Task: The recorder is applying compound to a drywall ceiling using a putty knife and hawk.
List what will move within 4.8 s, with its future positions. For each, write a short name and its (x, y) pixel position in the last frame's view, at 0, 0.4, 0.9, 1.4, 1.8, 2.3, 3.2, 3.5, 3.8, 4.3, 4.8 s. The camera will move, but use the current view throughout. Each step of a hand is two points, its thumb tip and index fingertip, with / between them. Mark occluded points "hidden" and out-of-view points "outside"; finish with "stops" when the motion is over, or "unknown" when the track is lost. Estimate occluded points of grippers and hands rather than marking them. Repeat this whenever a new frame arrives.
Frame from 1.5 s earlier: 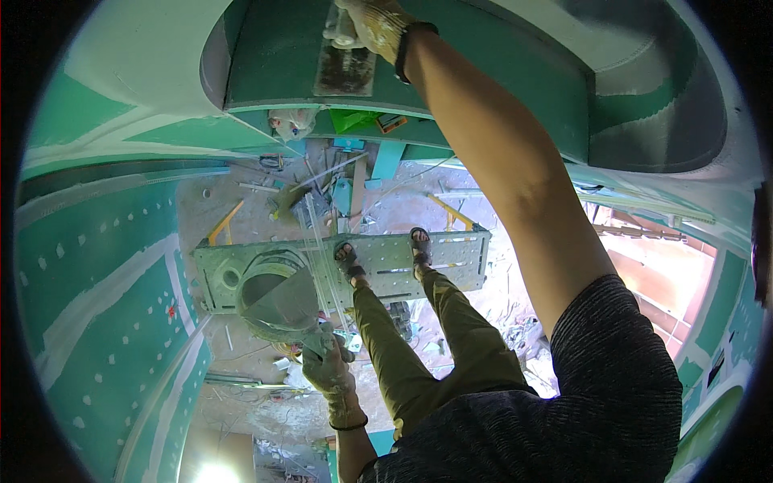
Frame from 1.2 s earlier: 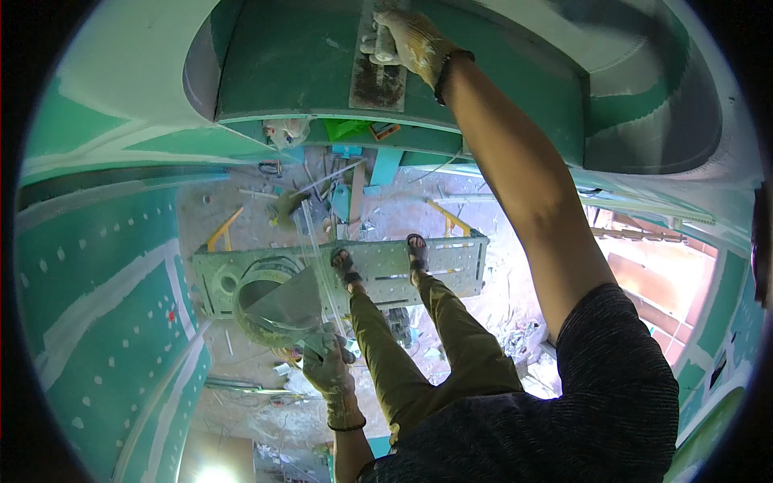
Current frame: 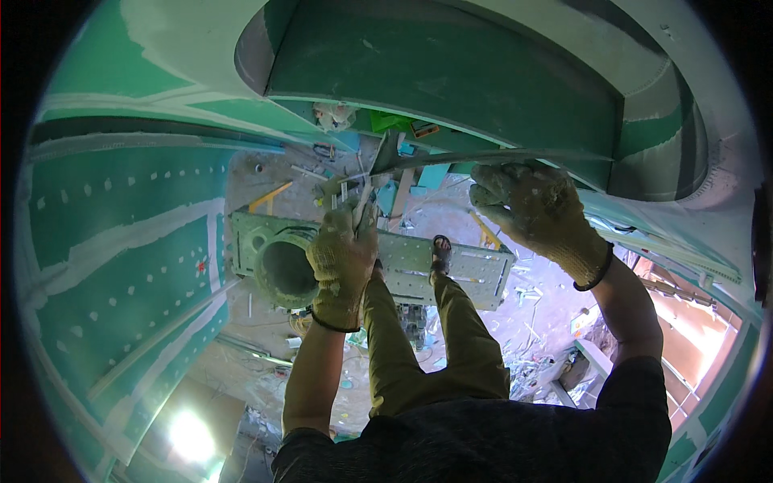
rectangular steel plastering trowel: (489, 159) (522, 93) (452, 64) (485, 75) (518, 88) (525, 152) (547, 110) stops
wide putty knife: (366, 199) (358, 215) (344, 260) (359, 253) (365, 249) (375, 245) (420, 76) (419, 71) stops
left hand: (368, 214)/(354, 209) (364, 255)/(356, 254) (361, 292)/(361, 294) (376, 286)/(376, 286) (383, 286)/(383, 285) (393, 284)/(394, 278) (393, 103)/(377, 95) (394, 91)/(383, 77) (390, 80)/(374, 48) (365, 307)/(350, 299) (379, 316)/(360, 308)
right hand: (496, 203)/(487, 184) (500, 115)/(503, 106) (448, 41)/(445, 45) (480, 48)/(476, 56) (520, 61)/(514, 68) (540, 132)/(531, 140) (538, 133)/(540, 112) (534, 140)/(542, 115) (529, 178)/(537, 157) (419, 199)/(422, 201) (348, 212)/(357, 208)

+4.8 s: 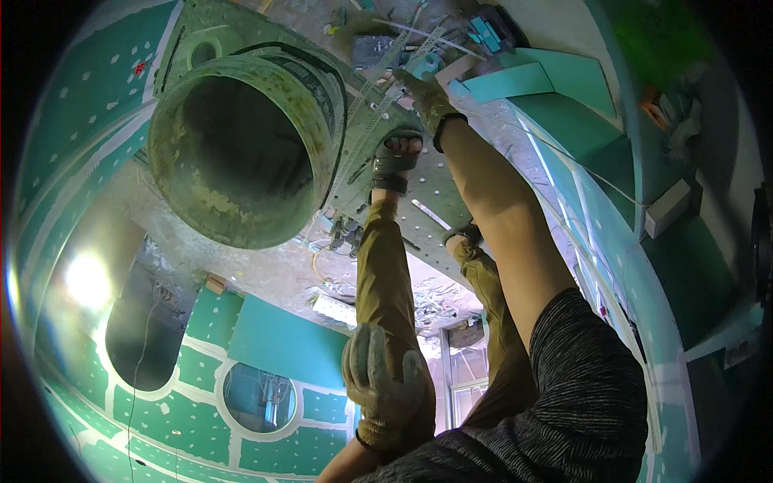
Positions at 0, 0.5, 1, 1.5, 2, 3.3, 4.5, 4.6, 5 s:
white perforated corner bead strip: (377, 117) (381, 129) (702, 426) hidden hidden hidden hidden hidden hidden
left hand: (414, 352)/(388, 330) (409, 349)/(380, 327) (455, 410)/(443, 392) unknown
right hand: (413, 68)/(421, 69) (411, 75)/(412, 85) (703, 353)/(708, 282) unknown

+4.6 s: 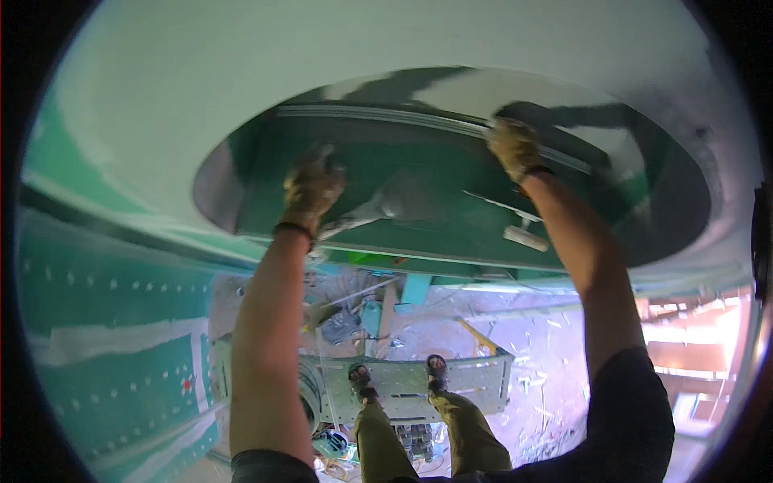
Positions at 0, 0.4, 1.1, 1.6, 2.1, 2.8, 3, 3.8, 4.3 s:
rectangular steel plastering trowel: (522, 217) (522, 217) (522, 217) (522, 217) (522, 217) (503, 169) (451, 140) (418, 124) (423, 124)
wide putty knife: (384, 205) (384, 205) (384, 205) (384, 205) (384, 205) (364, 231) (354, 328) (380, 404) (377, 404)
white perforated corner bead strip: (441, 121) (431, 127) (432, 128) (423, 122) stops
left hand: (331, 174)/(323, 154) (323, 173)/(315, 153) (323, 173)/(315, 154) (322, 171)/(313, 155) (353, 224)/(343, 204) (340, 284)/(330, 268) (354, 379)/(347, 365) (382, 445)/(381, 432) (379, 444)/(378, 433)
right hand: (481, 133)/(488, 131) (478, 134)/(480, 133) (481, 133)/(487, 127) (520, 162)/(523, 153) (517, 252)/(520, 225) (498, 199)/(496, 181) (443, 168)/(436, 148) (415, 147)/(411, 135) (417, 145)/(413, 136)

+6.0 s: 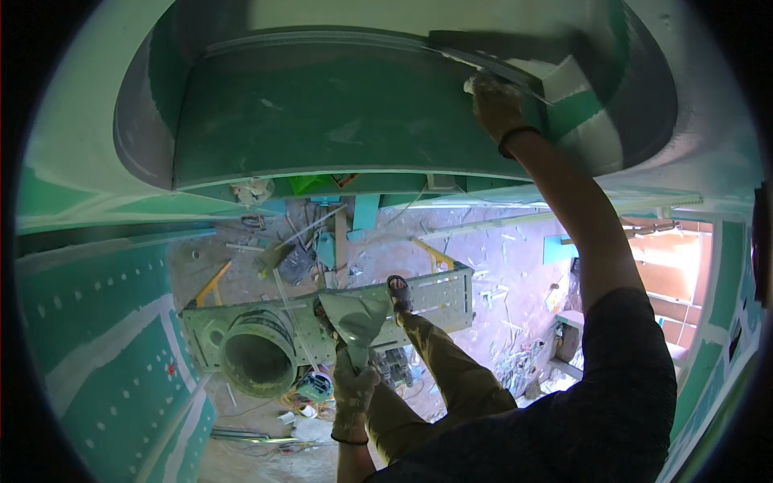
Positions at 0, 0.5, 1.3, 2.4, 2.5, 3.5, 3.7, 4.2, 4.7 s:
rectangular steel plastering trowel: (493, 72) (515, 147) (542, 119) (522, 99) (520, 99) (496, 79) (492, 76) (447, 63) (395, 50)
wide putty knife: (355, 325) (348, 328) (352, 334) (341, 336) (340, 337) (326, 340) (322, 338) (305, 348) (301, 353)
left hand: (371, 368)/(367, 353) (364, 373)/(359, 356) (367, 377)/(362, 362) (356, 380)/(350, 363) (356, 380)/(351, 363) (340, 383)/(338, 367) (335, 383)/(334, 367) (322, 388)/(321, 373) (317, 394)/(315, 379)
right hand: (477, 94)/(475, 76) (523, 125)/(517, 129) (522, 125)/(527, 116) (503, 106)/(505, 104) (502, 108)/(505, 106) (468, 94)/(475, 85) (466, 95)/(470, 83) (413, 90)/(418, 87) (375, 81)/(382, 60)

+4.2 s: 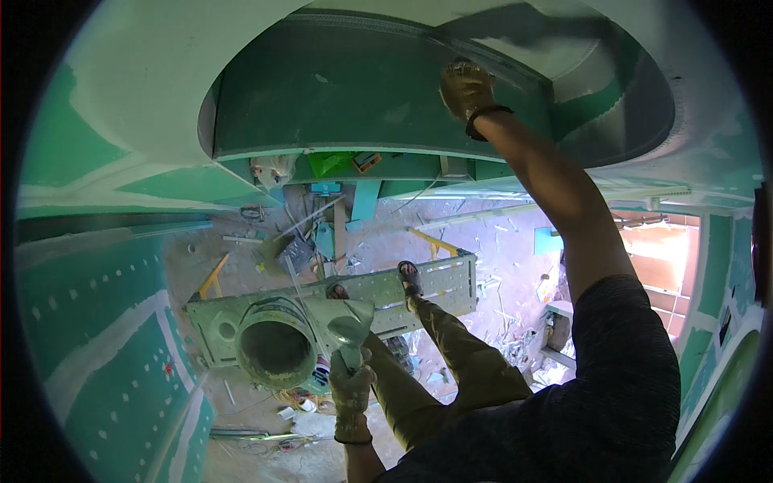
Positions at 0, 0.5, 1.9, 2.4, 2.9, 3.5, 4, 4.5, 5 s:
rectangular steel plastering trowel: (481, 63) (449, 47) (280, 82) (256, 97) (302, 83) (402, 247) (413, 328) (415, 269) (412, 290)
wide putty knife: (344, 327) (339, 333) (350, 334) (349, 337) (348, 321) (303, 286) (355, 337) (276, 362) (283, 364)
left hand: (364, 367)/(360, 352) (359, 374)/(353, 359) (369, 373)/(366, 361) (369, 373)/(365, 361) (367, 365)/(360, 349) (344, 321)/(326, 314) (334, 372)/(329, 358) (291, 379)/(283, 381) (292, 331)/(291, 331)
right hand: (449, 83)/(452, 81) (430, 71)/(435, 54) (267, 3)/(259, 21) (259, 35)/(251, 50) (275, 39)/(273, 51) (434, 230)/(408, 232) (405, 295)/(384, 329) (412, 273)/(409, 287) (412, 287)/(399, 302)

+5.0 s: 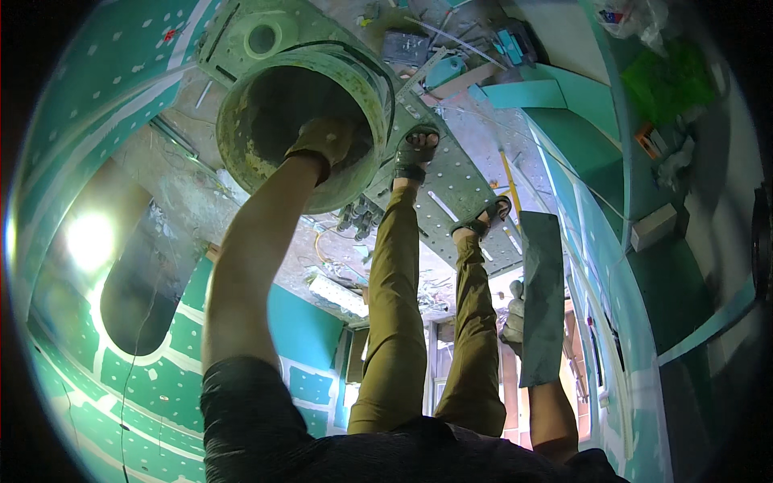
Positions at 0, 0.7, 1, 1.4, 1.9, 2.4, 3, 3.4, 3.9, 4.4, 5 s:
rectangular steel plastering trowel: (540, 298) (559, 329) (564, 431) outside outside hidden outside outside outside outside hidden
wide putty knife: (293, 174) (308, 199) outside outside hidden outside hidden hidden hidden outside hidden
left hand: (350, 130)/(345, 125) (265, 233)/(271, 220) outside unknown
right hand: (541, 292)/(515, 287) (562, 295)/(521, 300) (618, 397)/(554, 427) outside outside unknown

